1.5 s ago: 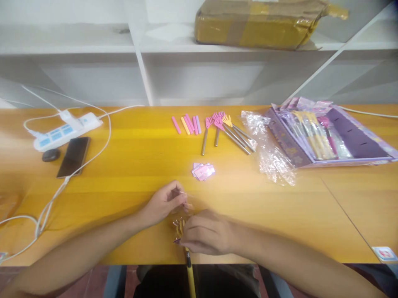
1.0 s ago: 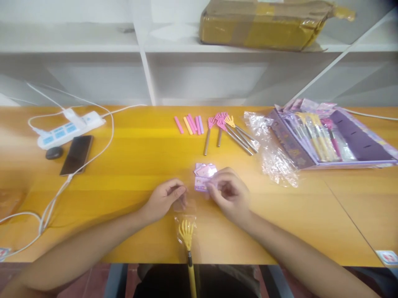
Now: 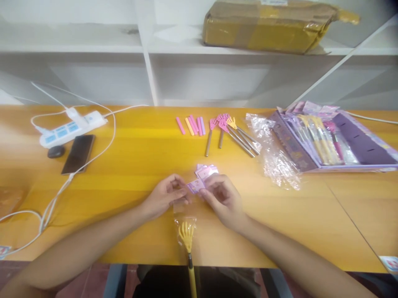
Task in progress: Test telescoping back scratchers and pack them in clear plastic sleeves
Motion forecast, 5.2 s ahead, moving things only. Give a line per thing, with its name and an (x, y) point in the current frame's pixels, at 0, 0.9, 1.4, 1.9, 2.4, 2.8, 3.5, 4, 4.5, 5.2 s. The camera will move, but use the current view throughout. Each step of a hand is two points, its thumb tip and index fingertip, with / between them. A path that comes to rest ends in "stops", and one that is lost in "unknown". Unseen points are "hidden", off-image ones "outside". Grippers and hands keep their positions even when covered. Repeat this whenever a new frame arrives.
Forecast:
yellow back scratcher in clear sleeve: (190, 258) (190, 259) (190, 259) (191, 259) (194, 258) (192, 259) (192, 260) (194, 259) (197, 243) (196, 255)
small purple label card: (196, 186) (188, 190) (188, 190) (187, 195) (190, 197) (189, 202) (188, 210) (190, 210) (192, 196) (193, 204)
left hand: (189, 190)/(183, 187) (187, 188)/(183, 187) (188, 188)/(183, 186) (187, 188)/(182, 186) (186, 189)/(184, 185) (187, 188)/(183, 184) (187, 188)/(179, 186) (188, 191)/(184, 189) (195, 212)/(201, 197) (195, 208)/(197, 208)
right hand: (203, 191)/(206, 188) (196, 192)/(204, 192) (195, 194)/(203, 193) (195, 197)/(196, 194) (199, 195)/(197, 194) (197, 198)/(194, 196) (197, 208)/(191, 204) (194, 203)/(191, 182) (201, 196)/(194, 193) (197, 210)/(189, 195)

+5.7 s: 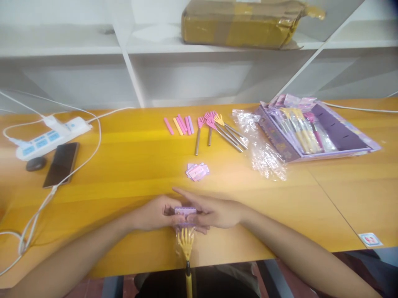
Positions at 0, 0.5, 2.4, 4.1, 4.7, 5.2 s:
pink handle grip: (169, 126) (169, 126) (169, 126) (166, 124) (160, 138) (149, 118)
pink telescoping back scratcher: (225, 136) (225, 136) (225, 136) hidden (236, 143) (342, 59)
right hand: (187, 222)/(172, 190) (190, 229)/(175, 207) (293, 108)/(298, 104) unknown

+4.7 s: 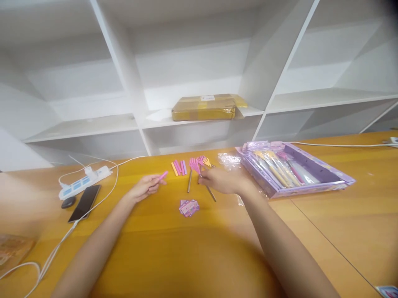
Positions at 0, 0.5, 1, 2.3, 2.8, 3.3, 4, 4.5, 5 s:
pink handle grip: (160, 178) (141, 168) (147, 176) (134, 174) (132, 177) (141, 178) (148, 181) (150, 183) (153, 183)
pink telescoping back scratcher: (205, 181) (187, 155) (178, 165) (176, 168) (173, 172) (173, 173) (172, 177) stops
left hand: (162, 178)/(166, 178) (150, 168)/(150, 177) (158, 177)/(164, 178) (143, 176)/(151, 174) (144, 179)/(150, 176) (154, 183)/(161, 179) (161, 186)/(167, 182) (163, 189)/(168, 185) (165, 190)/(170, 185)
right hand: (202, 178)/(210, 184) (212, 135)/(218, 156) (211, 141)/(219, 165) (227, 135)/(212, 152) (212, 145)/(201, 165) (209, 149)/(199, 169) (201, 156)/(194, 175) (200, 158)/(195, 178) (199, 160)/(194, 178)

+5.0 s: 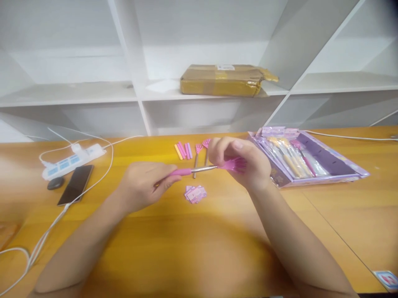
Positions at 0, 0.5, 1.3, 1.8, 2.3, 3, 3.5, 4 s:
pink handle grip: (175, 173) (175, 173) (160, 162) (156, 161) (157, 168) (120, 150) (92, 136) (78, 132)
pink telescoping back scratcher: (207, 168) (207, 168) (196, 155) (186, 156) (184, 161) (180, 167) (212, 120) (204, 120)
left hand: (178, 178)/(183, 172) (179, 177)/(184, 171) (170, 164)/(163, 165) (164, 165)/(165, 161) (166, 171)/(168, 163) (169, 173)/(169, 170) (101, 132)/(97, 133) (96, 131)/(89, 131)
right hand: (233, 141)/(222, 166) (232, 140)/(218, 162) (214, 159)/(220, 151) (204, 157)/(200, 147) (198, 162)/(197, 156) (196, 164)/(193, 167) (325, 100)/(338, 109) (317, 113)/(325, 107)

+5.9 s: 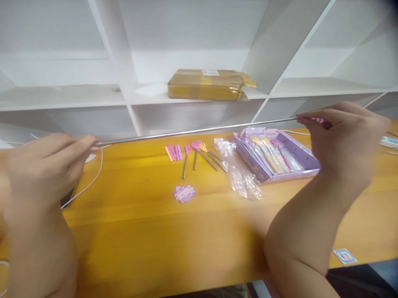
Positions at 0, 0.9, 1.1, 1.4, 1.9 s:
pink telescoping back scratcher: (199, 131) (191, 137) (177, 150) (168, 170) (166, 171)
right hand: (300, 119)/(297, 117) (260, 123)/(254, 125) (219, 137)/(213, 141) (180, 168)/(180, 177) (177, 172)/(172, 173)

